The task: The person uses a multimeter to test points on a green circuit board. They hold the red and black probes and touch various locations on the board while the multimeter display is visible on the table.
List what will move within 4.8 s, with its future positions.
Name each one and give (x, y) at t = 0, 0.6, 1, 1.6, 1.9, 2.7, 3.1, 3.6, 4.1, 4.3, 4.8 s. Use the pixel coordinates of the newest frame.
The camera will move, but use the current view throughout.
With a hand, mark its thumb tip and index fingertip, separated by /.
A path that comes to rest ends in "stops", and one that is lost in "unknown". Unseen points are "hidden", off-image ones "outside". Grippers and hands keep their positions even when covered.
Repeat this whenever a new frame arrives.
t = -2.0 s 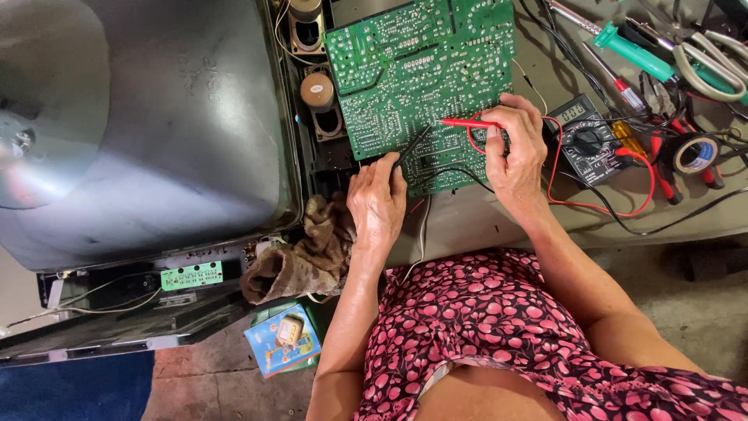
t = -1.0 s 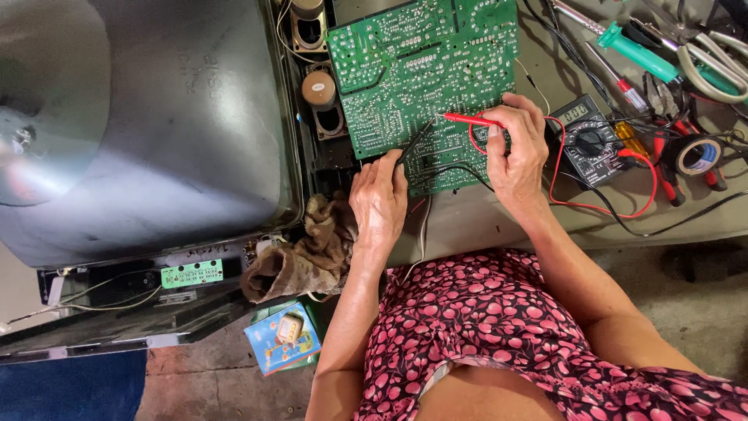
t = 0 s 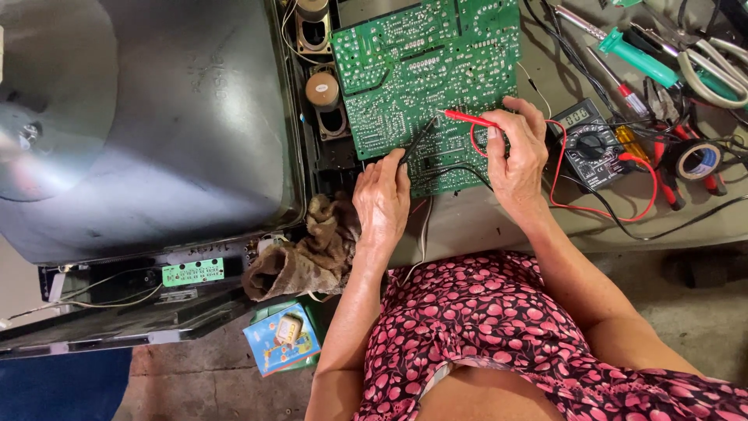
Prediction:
black multimeter probe: (415, 141) (407, 139) (410, 141) (409, 135) (408, 135) (402, 137) (402, 136) (405, 131) stops
left hand: (403, 165)/(403, 153) (397, 165)/(397, 153) (399, 165)/(399, 153) (398, 159)/(397, 146) (397, 159)/(397, 146) (391, 160)/(392, 149) (389, 163)/(392, 149) (393, 157)/(395, 140) stops
right hand: (496, 126)/(484, 119) (488, 120)/(476, 114) (489, 120)/(478, 113) (488, 119)/(478, 110) (487, 119)/(477, 112) (482, 122)/(472, 112) (485, 120)/(474, 110) (485, 120)/(475, 107) (488, 122)/(467, 112) stops

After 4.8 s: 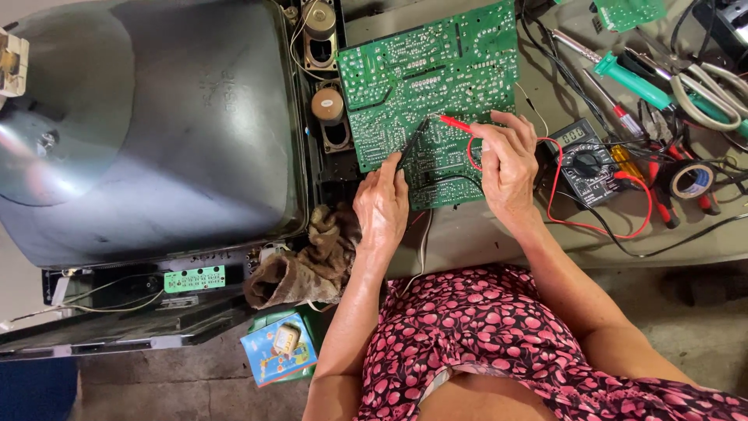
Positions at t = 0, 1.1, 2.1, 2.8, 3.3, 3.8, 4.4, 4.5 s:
red multimeter probe: (465, 127) (465, 125) (467, 125) (463, 127) (459, 128) (446, 125) stops
black multimeter probe: (410, 144) (414, 143) (412, 143) (410, 142) (408, 143) (394, 145) stops
left hand: (398, 172)/(399, 157) (402, 172)/(403, 156) (401, 171)/(402, 155) (399, 171)/(400, 155) (397, 171)/(396, 155) (385, 174)/(384, 157) stops
right hand: (490, 139)/(469, 128) (490, 138)/(472, 127) (491, 138)/(473, 125) (489, 141)/(469, 128) (486, 143)/(463, 128) (473, 139)/(451, 125) stops

